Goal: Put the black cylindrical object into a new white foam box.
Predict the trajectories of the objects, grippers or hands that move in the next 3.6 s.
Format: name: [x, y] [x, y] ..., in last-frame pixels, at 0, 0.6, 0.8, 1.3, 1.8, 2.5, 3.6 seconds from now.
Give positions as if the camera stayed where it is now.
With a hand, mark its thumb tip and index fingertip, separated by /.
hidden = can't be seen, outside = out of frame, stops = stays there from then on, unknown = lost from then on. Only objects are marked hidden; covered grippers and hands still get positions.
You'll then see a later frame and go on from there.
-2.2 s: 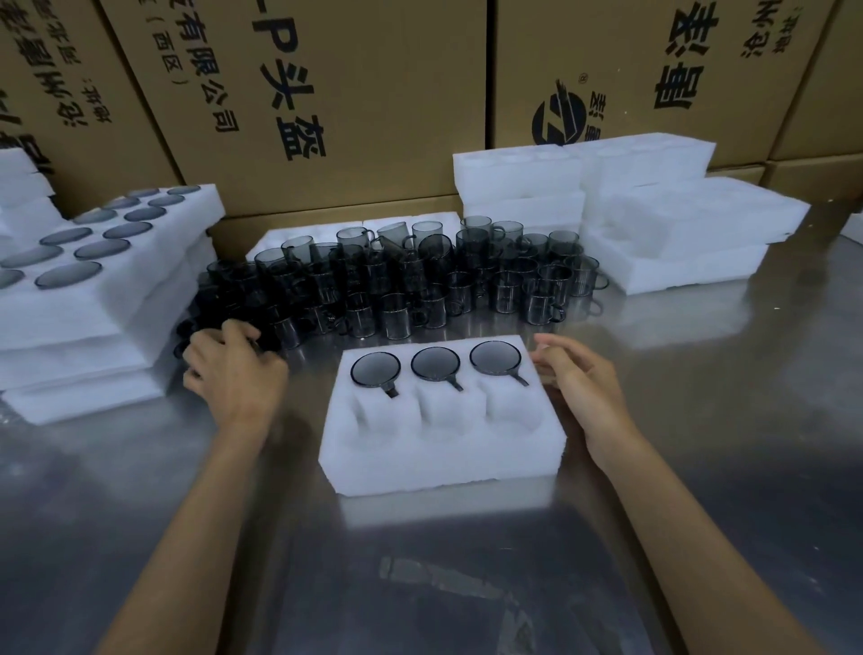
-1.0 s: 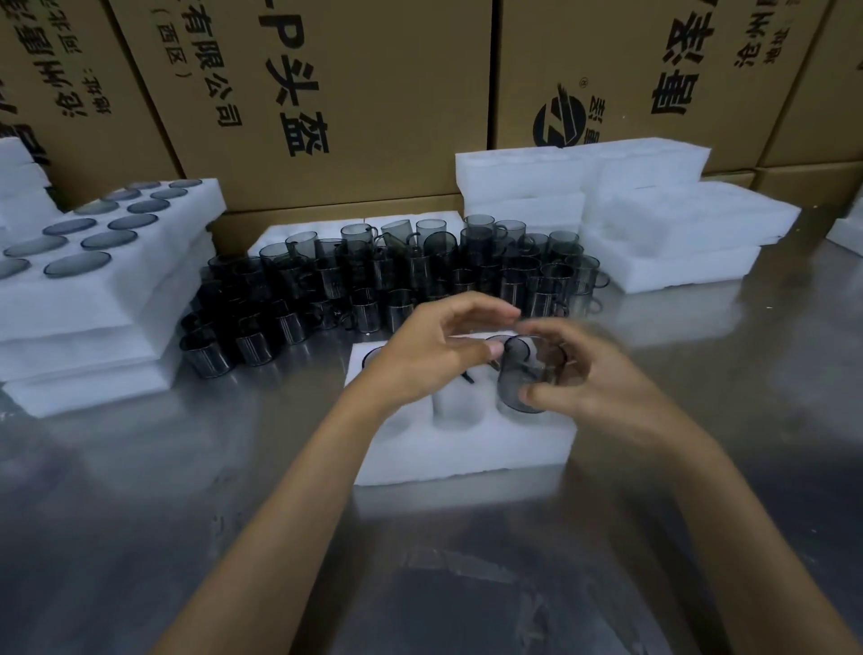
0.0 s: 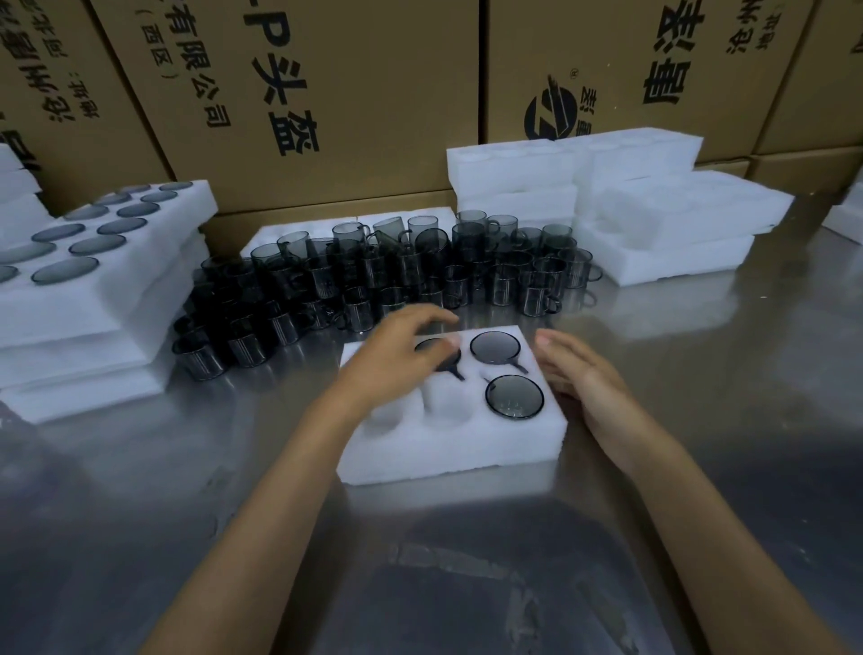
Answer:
smoky black glass cup: hidden [356, 258] [353, 261] [428, 311] [443, 392] [39, 464] [39, 464]
smoky black glass cup: hidden hidden hidden hidden hidden [329, 278] [374, 402]
left hand: [459, 339]/[460, 320] [372, 271]/[370, 250] [369, 271]/[367, 262] [422, 329]/[425, 323] [425, 407]/[453, 347] [338, 291]/[339, 257] [347, 425]/[364, 395]
right hand: [529, 344]/[526, 337] [546, 345]/[541, 342] [551, 344]/[544, 339] [526, 324]/[520, 309] [451, 389]/[446, 362] [531, 327]/[519, 329] [388, 411]/[371, 362]

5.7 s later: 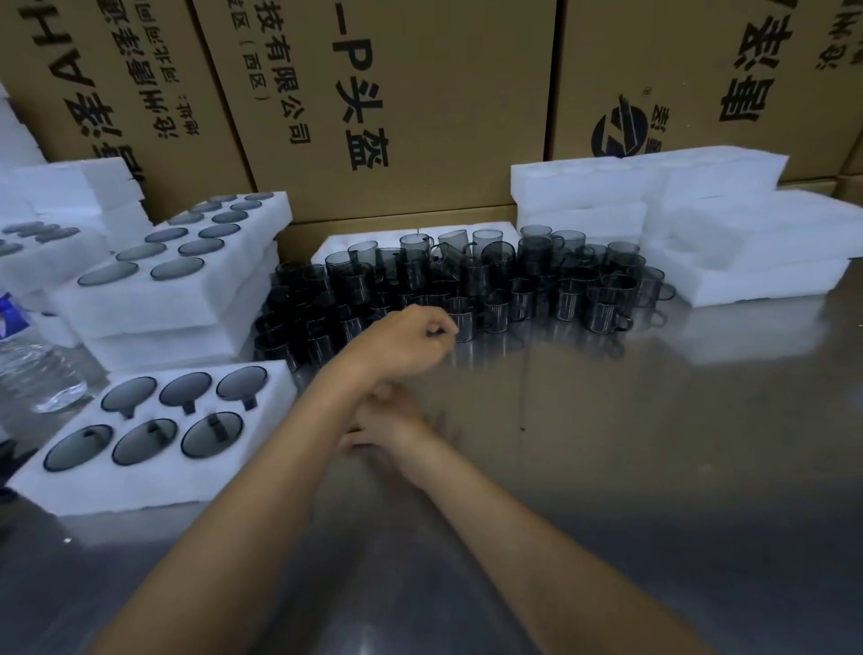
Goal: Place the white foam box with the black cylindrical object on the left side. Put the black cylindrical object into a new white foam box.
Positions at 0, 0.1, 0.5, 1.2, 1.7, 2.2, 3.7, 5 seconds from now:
white foam tray: [771, 227] [771, 227] [771, 227] [772, 205] [636, 312] [587, 418] [582, 433] [582, 433]
smoky black glass cup: hidden hidden [605, 310] [605, 310] [608, 309] [612, 307] [517, 358] [478, 363]
left hand: [451, 335]/[463, 334] [438, 336]/[450, 332] [545, 360]/[561, 357] [565, 331]/[559, 335] [536, 288]/[534, 290] [502, 349]/[515, 341] [503, 336]/[515, 332] [438, 312]/[445, 286]

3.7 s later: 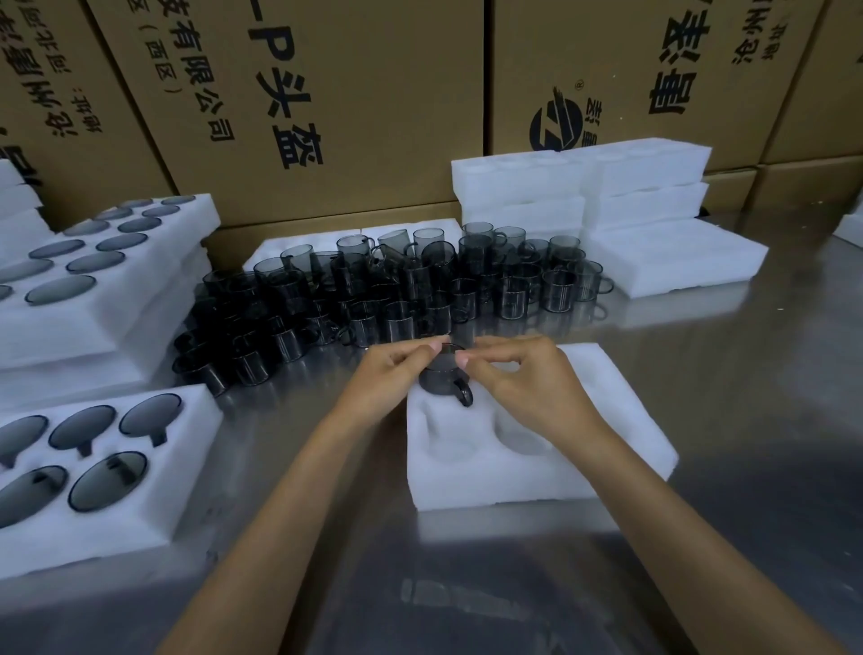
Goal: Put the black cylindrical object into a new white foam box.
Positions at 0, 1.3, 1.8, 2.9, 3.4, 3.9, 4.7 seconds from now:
smoky black glass cup: [444, 371] [390, 386] stops
smoky black glass cup: hidden [420, 281] [524, 336] [508, 374] [452, 376] stops
smoky black glass cup: hidden hidden hidden hidden [441, 259] [440, 263] [522, 352]
left hand: [438, 344]/[452, 339] [369, 321]/[375, 293] [503, 344]/[498, 275] [501, 373]/[494, 354] [451, 369]/[460, 363] [452, 366]/[463, 363] [506, 356]/[508, 313]
right hand: [460, 362]/[453, 355] [444, 291]/[442, 278] [530, 358]/[518, 305] [513, 365]/[502, 346] [478, 327]/[469, 337] [451, 279]/[448, 270] [533, 377]/[505, 303]

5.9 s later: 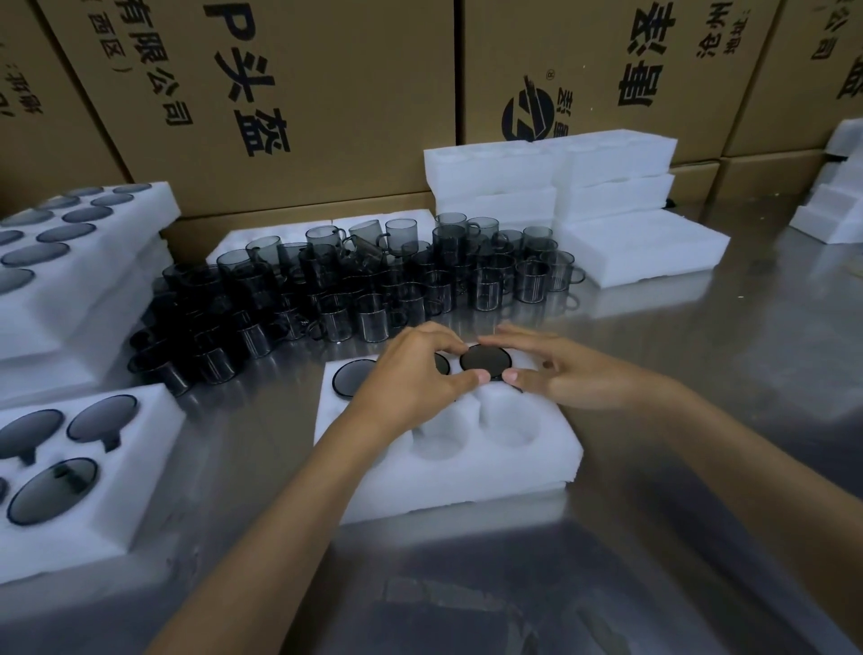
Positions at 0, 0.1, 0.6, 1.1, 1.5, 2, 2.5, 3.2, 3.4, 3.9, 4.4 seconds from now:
smoky black glass cup: hidden hidden [478, 240] [447, 237] [460, 306] [513, 400] [507, 421] stops
smoky black glass cup: hidden hidden hidden hidden hidden hidden hidden hidden [317, 260] [368, 269] [431, 420]
left hand: [485, 373]/[469, 351] [487, 372]/[469, 353] [466, 330]/[462, 351] [457, 323]/[460, 339] [460, 337]/[439, 241] [561, 450]/[495, 386] [479, 417]/[477, 388] [342, 293]/[346, 266] [320, 273]/[312, 247] [356, 290]/[360, 281] [411, 440]/[445, 364]
right hand: [498, 374]/[474, 335] [497, 374]/[471, 338] [480, 260]/[464, 230] [461, 246]/[460, 237] [484, 312]/[479, 301] [512, 412]/[490, 357] [510, 434]/[467, 391] [428, 307]/[419, 292] [405, 290]/[399, 271] [379, 289]/[380, 223] [422, 437]/[404, 365]

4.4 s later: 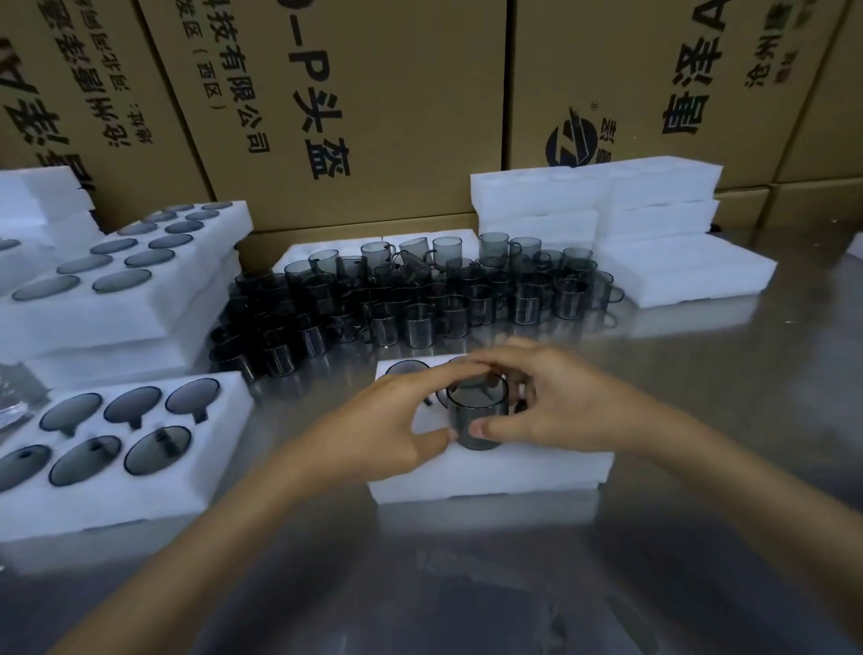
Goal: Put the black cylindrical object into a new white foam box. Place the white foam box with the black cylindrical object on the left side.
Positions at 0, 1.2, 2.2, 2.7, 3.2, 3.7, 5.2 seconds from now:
white foam tray: [488, 435] [488, 435] [488, 435] [488, 435] [488, 435] [488, 429] [188, 395]
smoky black glass cup: hidden hidden [423, 343] [400, 418] [410, 430] stops
left hand: [457, 430]/[490, 364] [365, 310]/[359, 273] [463, 355]/[429, 322] [389, 392]/[380, 402] [400, 408]/[398, 407] [401, 401]/[409, 381] [424, 380]/[423, 388]
right hand: [467, 426]/[453, 363] [465, 379]/[463, 333] [417, 395]/[428, 299] [394, 453]/[402, 396] [407, 460]/[417, 386] [542, 374]/[562, 367] [250, 330]/[259, 360]

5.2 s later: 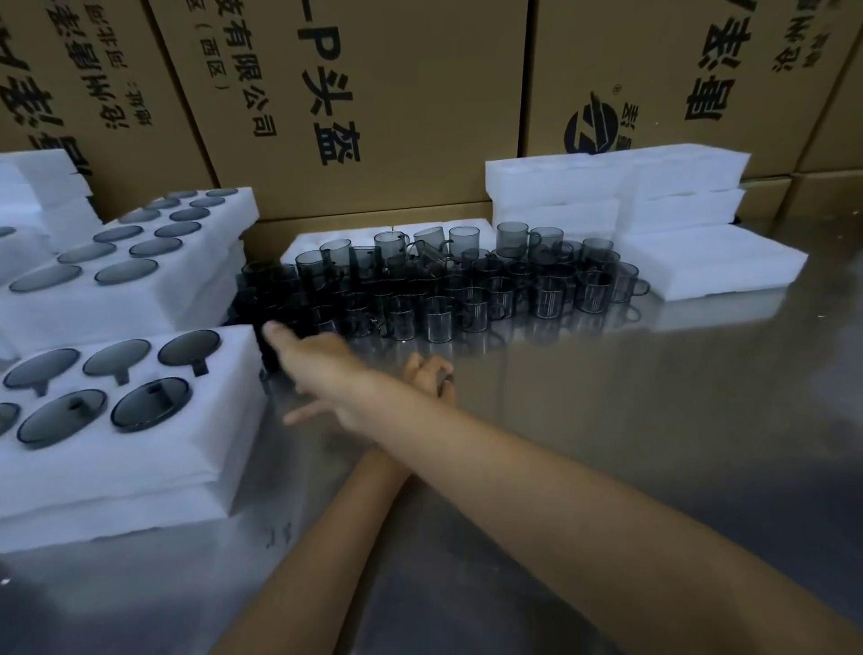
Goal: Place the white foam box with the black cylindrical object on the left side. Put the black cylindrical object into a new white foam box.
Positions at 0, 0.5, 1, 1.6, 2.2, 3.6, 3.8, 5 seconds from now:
white foam tray: [711, 261] [711, 261] [757, 250] [609, 378] [571, 392] stops
smoky black glass cup: hidden hidden hidden [563, 240] [551, 244] [501, 333] [496, 332] [497, 345]
left hand: [446, 376]/[443, 385] [524, 332]/[517, 333] [524, 325]/[522, 327] [500, 337]/[503, 323] [479, 337]/[483, 331] [489, 307]/[497, 315] [478, 318]/[484, 308] [484, 339]/[487, 326]
right hand: [270, 325]/[277, 356] [661, 246]/[666, 231] [689, 268]/[699, 244] [517, 409]/[511, 382] [562, 262]/[553, 233] [486, 338]/[513, 336] [503, 316]/[500, 301] [506, 333]/[498, 332]

